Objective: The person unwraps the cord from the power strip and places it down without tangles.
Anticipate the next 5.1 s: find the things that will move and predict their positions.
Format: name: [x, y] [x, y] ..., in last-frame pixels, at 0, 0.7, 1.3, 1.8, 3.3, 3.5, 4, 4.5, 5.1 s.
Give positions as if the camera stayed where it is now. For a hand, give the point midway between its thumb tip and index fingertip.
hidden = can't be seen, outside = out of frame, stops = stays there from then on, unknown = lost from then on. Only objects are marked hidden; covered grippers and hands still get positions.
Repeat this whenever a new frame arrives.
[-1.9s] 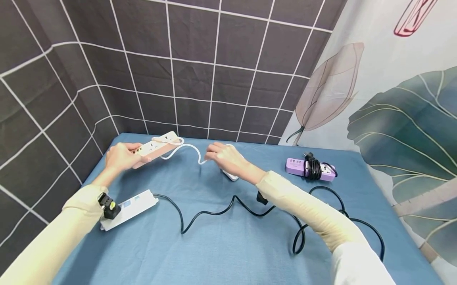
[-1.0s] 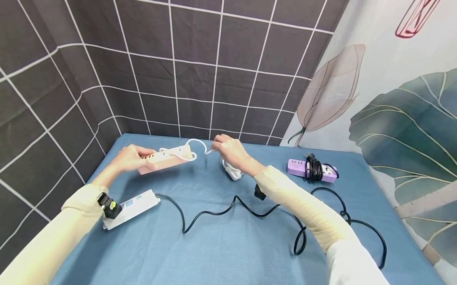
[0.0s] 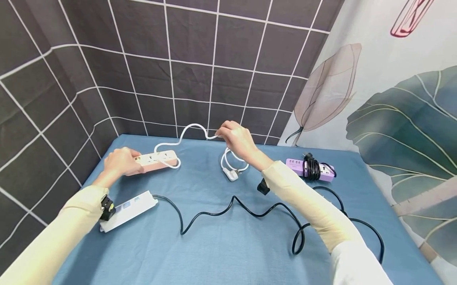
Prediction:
pink and white power strip with white cord: [151, 162] [137, 158] [128, 161] [125, 164] [122, 167] stops
left hand: [143, 162] [128, 165] [117, 172] [115, 174] [172, 138] [195, 138] [234, 141] [264, 145] [287, 147]
right hand: [221, 134] [218, 155] [215, 173] [224, 185] [230, 167] [240, 161] [265, 149] [295, 140] [320, 145]

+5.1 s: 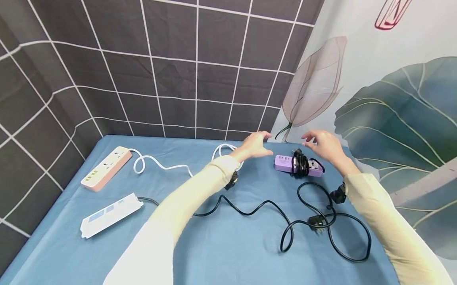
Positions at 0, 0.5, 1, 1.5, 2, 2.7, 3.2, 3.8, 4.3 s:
left hand: [275, 144] [288, 156] [293, 163] [290, 167] stops
right hand: [307, 141] [314, 154] [316, 157] [314, 158] [310, 156] [295, 156] [295, 157] [296, 154] [300, 155]

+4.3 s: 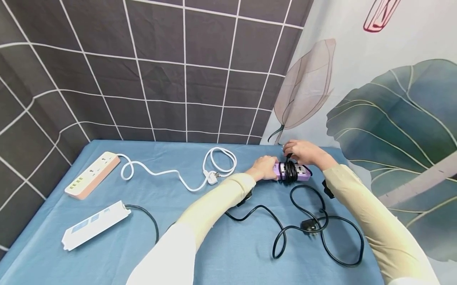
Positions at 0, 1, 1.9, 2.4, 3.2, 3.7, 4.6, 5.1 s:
purple power strip with black cord: [287, 172] [278, 167] [273, 159] [273, 157] [273, 159] [273, 163] stops
left hand: [281, 171] [272, 164] [267, 158] [266, 156] [266, 160] [267, 163] [266, 166] [265, 167]
right hand: [292, 157] [294, 157] [304, 166] [311, 174] [317, 167] [320, 158] [323, 140] [325, 132]

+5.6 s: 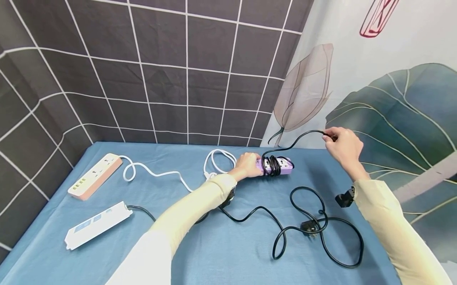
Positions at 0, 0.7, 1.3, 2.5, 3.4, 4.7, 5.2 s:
right hand: [330, 133] [345, 146] [335, 167] [322, 180] [301, 160] [291, 162] [293, 169]

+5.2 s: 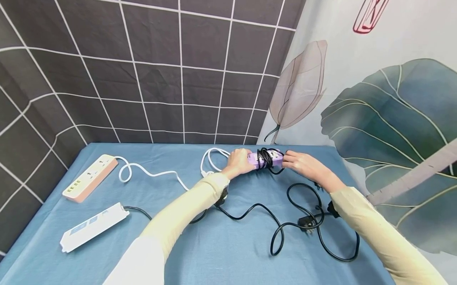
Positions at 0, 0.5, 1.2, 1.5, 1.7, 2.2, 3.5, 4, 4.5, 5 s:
purple power strip with black cord: [263, 159] [264, 159] [266, 162] [267, 163] [266, 163] [264, 162] [258, 154] [259, 150] [261, 149] [262, 146]
left hand: [257, 162] [258, 161] [259, 163] [260, 164] [259, 165] [257, 163] [252, 157] [252, 153] stops
right hand: [290, 166] [295, 166] [299, 154] [303, 151] [305, 151] [313, 149] [331, 171] [328, 172] [322, 167] [319, 167]

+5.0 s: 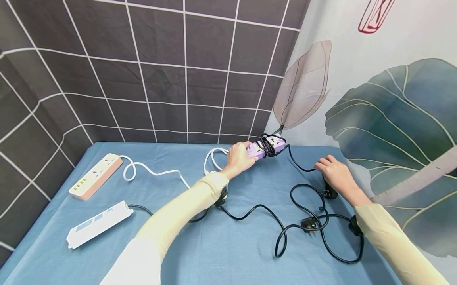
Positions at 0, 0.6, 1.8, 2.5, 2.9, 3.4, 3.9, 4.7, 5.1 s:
purple power strip with black cord: [265, 146] [267, 155] [273, 165] [270, 169] stops
left hand: [257, 152] [260, 157] [266, 166] [263, 168] stops
right hand: [323, 168] [322, 162] [320, 151] [329, 139] [339, 130] [347, 130] [338, 153] [328, 164] [317, 160]

